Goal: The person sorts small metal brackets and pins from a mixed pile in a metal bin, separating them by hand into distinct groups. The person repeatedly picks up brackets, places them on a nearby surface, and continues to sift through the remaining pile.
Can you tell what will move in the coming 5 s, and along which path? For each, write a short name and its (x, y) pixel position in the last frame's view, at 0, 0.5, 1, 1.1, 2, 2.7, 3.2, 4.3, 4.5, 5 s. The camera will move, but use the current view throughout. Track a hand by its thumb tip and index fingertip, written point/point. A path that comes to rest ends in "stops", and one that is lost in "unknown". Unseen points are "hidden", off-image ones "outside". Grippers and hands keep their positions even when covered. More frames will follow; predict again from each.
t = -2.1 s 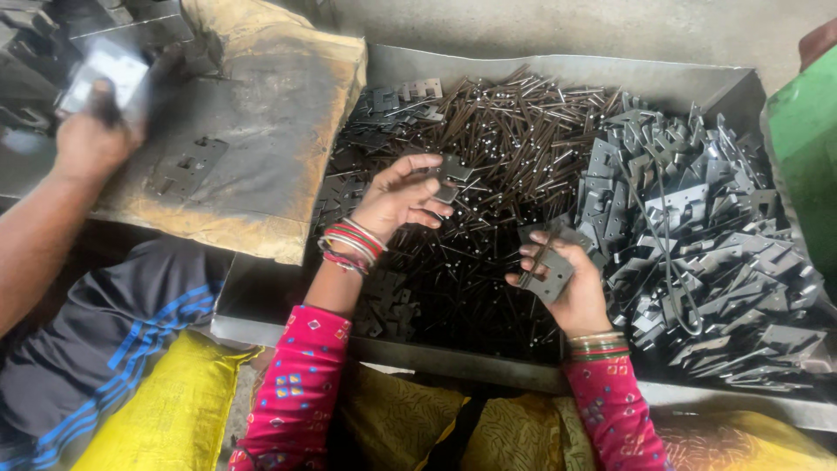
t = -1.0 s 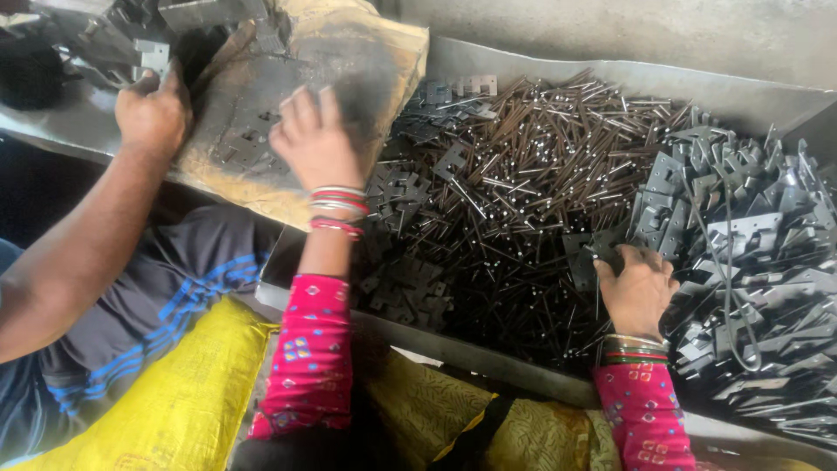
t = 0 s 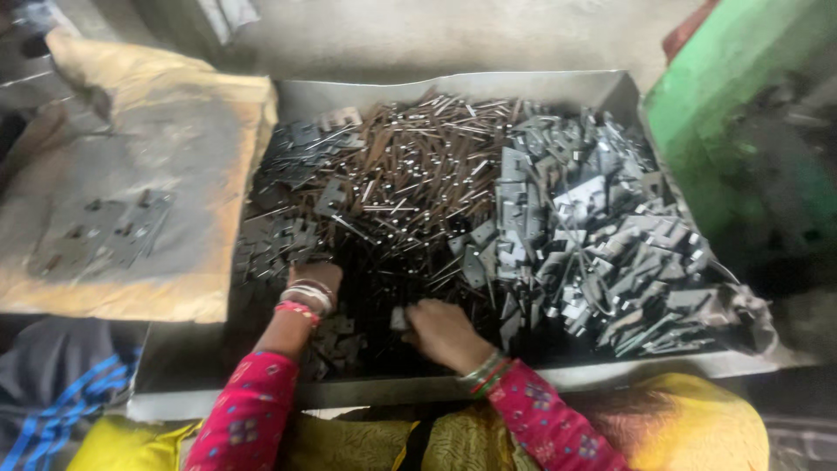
notched metal hinge bracket: (402, 318) (459, 270) (448, 259) (445, 259) (319, 192) (188, 219) stops
notched metal hinge bracket: hidden (356, 235) (437, 271) (439, 260) (321, 193) (176, 220) stops
notched metal hinge bracket: hidden hidden hidden hidden (452, 270) (474, 237) (461, 268) (443, 290) (440, 306) (475, 274)
left hand: (330, 286)/(329, 282) (338, 235)/(335, 209) (435, 285)/(438, 262) (424, 280)/(429, 260) (301, 219)/(303, 207) (343, 263)/(339, 257) (354, 316)/(346, 307) (361, 218)/(376, 228) (376, 228)/(378, 228) (378, 228)/(386, 232)
right hand: (411, 333)/(416, 319) (436, 281)/(436, 281) (464, 249)/(440, 253) (452, 263)/(442, 255) (460, 271)/(461, 265) (503, 255)/(500, 237) (475, 277)/(477, 271) (456, 302)/(447, 285) (454, 322)/(451, 302) (466, 285)/(463, 279)

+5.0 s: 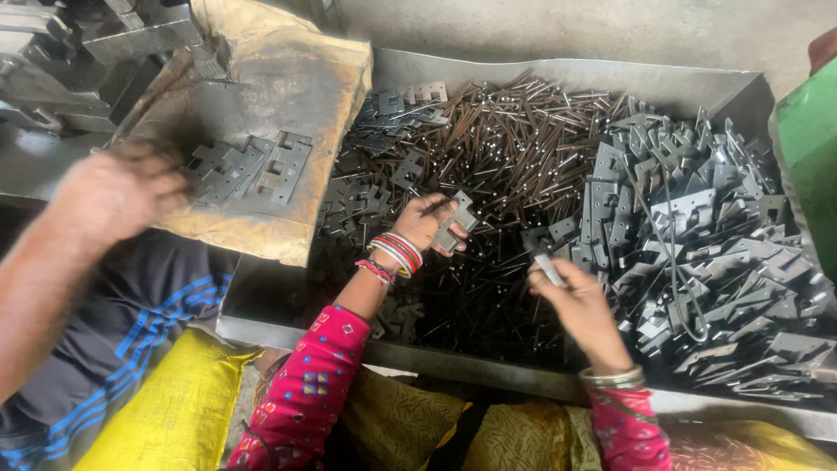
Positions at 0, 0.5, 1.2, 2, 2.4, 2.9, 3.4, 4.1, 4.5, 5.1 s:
notched metal hinge bracket: (548, 270) (552, 252) (438, 168) (254, 171) (254, 171) hidden hidden hidden hidden hidden
notched metal hinge bracket: (454, 222) (494, 245) (430, 169) (236, 169) (236, 169) hidden hidden hidden hidden hidden
notched metal hinge bracket: hidden hidden hidden (557, 246) (642, 263) (511, 293) (511, 294) (563, 288) (536, 252) (535, 250)
notched metal hinge bracket: hidden hidden hidden hidden hidden hidden (449, 255) (453, 175) (520, 252) (524, 251)
left hand: (457, 205)/(462, 211) (505, 243)/(505, 236) (416, 199)/(417, 173) (400, 204)/(393, 195) (413, 295)/(416, 288) (411, 288)/(408, 284) (444, 238)/(443, 235) (446, 183)/(432, 159) (514, 267)/(507, 254) (507, 262)/(509, 257)
right hand: (538, 278)/(534, 271) (555, 259)/(530, 252) (569, 261)/(589, 253) (591, 252)/(583, 247) (661, 254)/(645, 246) (503, 307)/(515, 295) (510, 315)/(522, 299) (557, 267)/(544, 260) (549, 257)/(516, 265) (554, 258)/(513, 258)

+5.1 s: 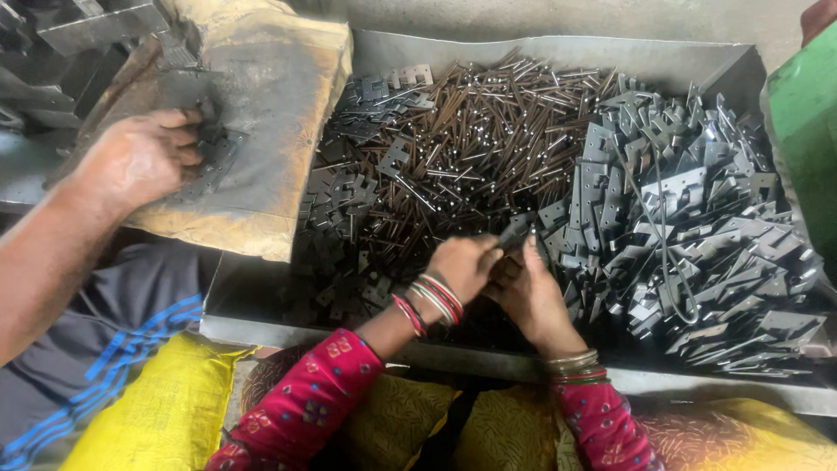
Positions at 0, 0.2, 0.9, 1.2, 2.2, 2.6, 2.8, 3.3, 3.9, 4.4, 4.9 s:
notched metal hinge bracket: (521, 235) (525, 283) (404, 163) (238, 143) hidden hidden hidden hidden hidden hidden hidden
notched metal hinge bracket: (509, 237) (493, 222) (395, 165) (225, 145) hidden hidden hidden hidden hidden hidden hidden
notched metal hinge bracket: hidden hidden hidden hidden (590, 274) (500, 262) (491, 273) (548, 249) (545, 262) (512, 245) (395, 156)
notched metal hinge bracket: hidden hidden hidden hidden hidden hidden hidden (437, 211) (432, 251) (504, 251) (388, 161)
left hand: (492, 248)/(494, 244) (482, 228)/(489, 221) (393, 206)/(393, 177) (249, 157)/(230, 127) (413, 290)/(410, 280) (405, 278)/(402, 271) (409, 268)/(407, 267) (419, 208)/(414, 205) (450, 239)/(451, 226) (498, 269)/(491, 236) (378, 187)/(381, 167)
right hand: (539, 242)/(499, 244) (543, 242)/(512, 251) (520, 251)/(541, 240) (548, 261)/(570, 251) (644, 232)/(577, 230) (490, 272)/(508, 267) (500, 283)/(501, 269) (526, 243)/(532, 242) (532, 258)/(519, 247) (520, 241)/(491, 247) (536, 253)/(552, 235)

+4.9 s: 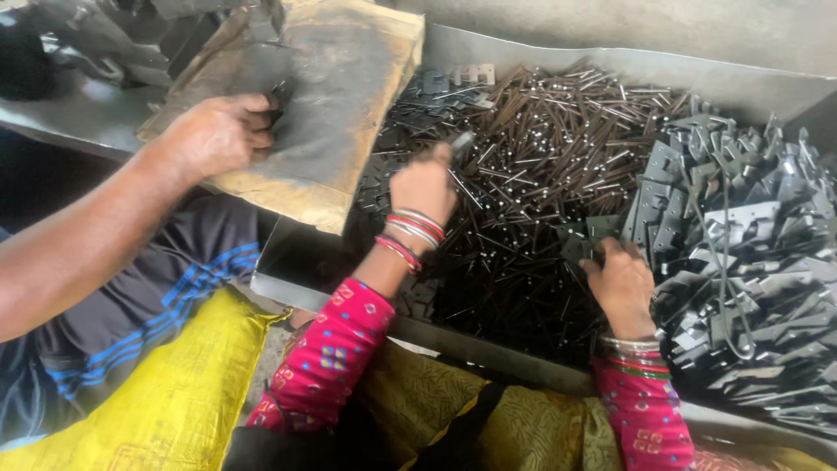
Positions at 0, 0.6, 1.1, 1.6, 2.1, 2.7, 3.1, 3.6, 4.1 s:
notched metal hinge bracket: (456, 147) (288, 142) (288, 142) (288, 142) hidden hidden hidden hidden hidden
notched metal hinge bracket: (449, 150) (272, 139) (272, 139) (272, 139) hidden hidden hidden hidden hidden
notched metal hinge bracket: hidden hidden (637, 272) (522, 275) (522, 275) (521, 278) (582, 260) (550, 247) (331, 117)
notched metal hinge bracket: hidden hidden hidden (446, 240) (530, 234) (530, 234) (530, 234) (526, 235) (521, 236)
notched metal hinge bracket: hidden hidden hidden hidden hidden (463, 245) (510, 209) (535, 252) (325, 122)
left hand: (436, 175)/(442, 156) (385, 145)/(376, 132) (413, 249)/(410, 242) (447, 227)/(443, 219) (416, 263)/(414, 257) (457, 245)/(453, 234) (502, 199)/(504, 190) (540, 266)/(532, 236) (318, 145)/(319, 120)
right hand: (583, 264)/(603, 247) (587, 259)/(595, 253) (700, 257)/(627, 242) (530, 287)/(533, 278) (538, 293)/(530, 274) (539, 290)/(530, 275) (582, 255)/(585, 248) (575, 243)/(545, 244) (535, 257)/(529, 242)

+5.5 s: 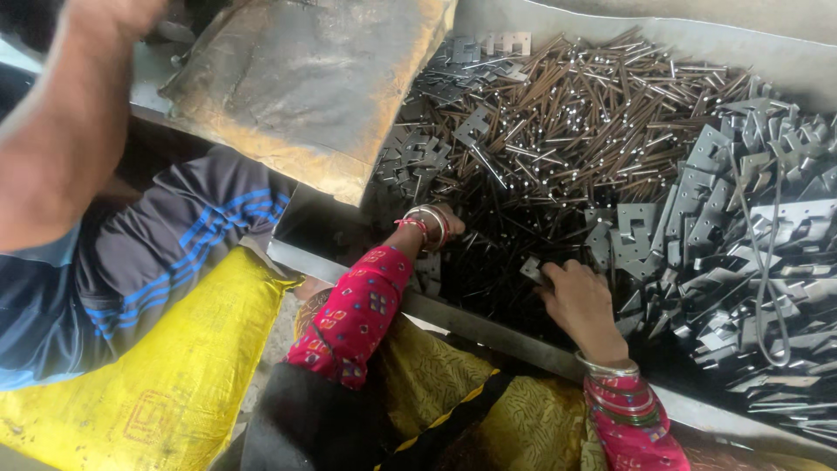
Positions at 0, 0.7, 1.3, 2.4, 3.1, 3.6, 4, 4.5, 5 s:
notched metal hinge bracket: (534, 271) (533, 265) (549, 263) (573, 236) (334, 79) (333, 102) stops
notched metal hinge bracket: hidden hidden hidden (559, 239) (324, 82) (312, 98) stops
notched metal hinge bracket: hidden (527, 183) (527, 183) (527, 183) (527, 183) (577, 194) (696, 258) (555, 227) (594, 226)
left hand: (449, 236)/(448, 231) (444, 235)/(441, 232) (441, 236)/(437, 233) (568, 257)/(560, 214) (328, 91)/(313, 58) (426, 172)/(425, 172) (439, 191)/(437, 170) (451, 185)/(442, 170) (536, 179)/(523, 170)
right hand: (543, 290)/(548, 271) (541, 287)/(546, 265) (546, 279)/(556, 259) (604, 236)/(572, 229) (534, 198)/(550, 192) (599, 199)/(596, 194) (738, 223)/(715, 221) (544, 232)/(558, 222) (578, 224)/(581, 226)

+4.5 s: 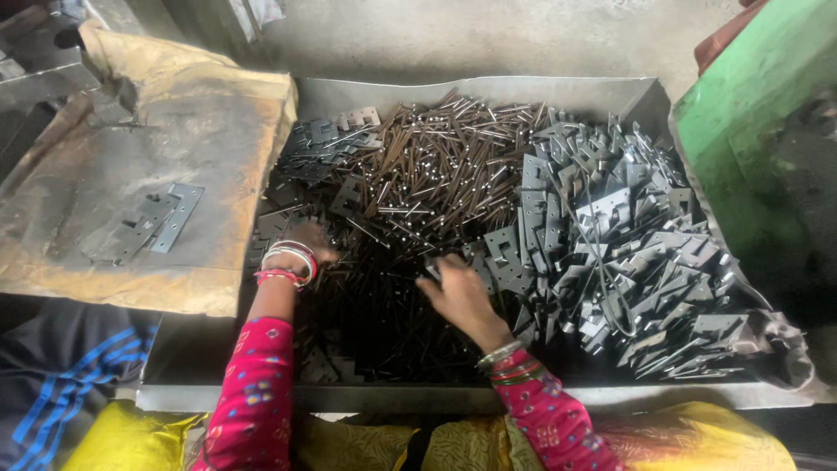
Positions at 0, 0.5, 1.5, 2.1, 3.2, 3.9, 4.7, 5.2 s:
notched metal hinge bracket: (433, 270) (463, 260) (472, 267) (179, 177) (147, 218) (147, 218) (147, 218) hidden
notched metal hinge bracket: hidden (396, 236) (464, 269) (169, 180) (128, 219) (128, 219) (128, 219) hidden
notched metal hinge bracket: (505, 256) (505, 256) (505, 256) (503, 245) (521, 290) (445, 288) (444, 254) (286, 187)
notched metal hinge bracket: hidden hidden hidden hidden hidden (341, 236) (433, 261) (278, 193)
left hand: (333, 256)/(321, 244) (396, 235)/(383, 230) (460, 277)/(455, 248) (161, 192)/(159, 174) (320, 299)/(316, 293) (323, 230)/(319, 211) (423, 273)/(425, 250) (283, 215)/(279, 188)
right hand: (422, 278)/(432, 266) (444, 264)/(449, 264) (490, 245)/(459, 251) (481, 278)/(503, 255) (537, 245)/(524, 263) (429, 308)/(431, 306) (471, 259)/(470, 256) (480, 241)/(494, 230)

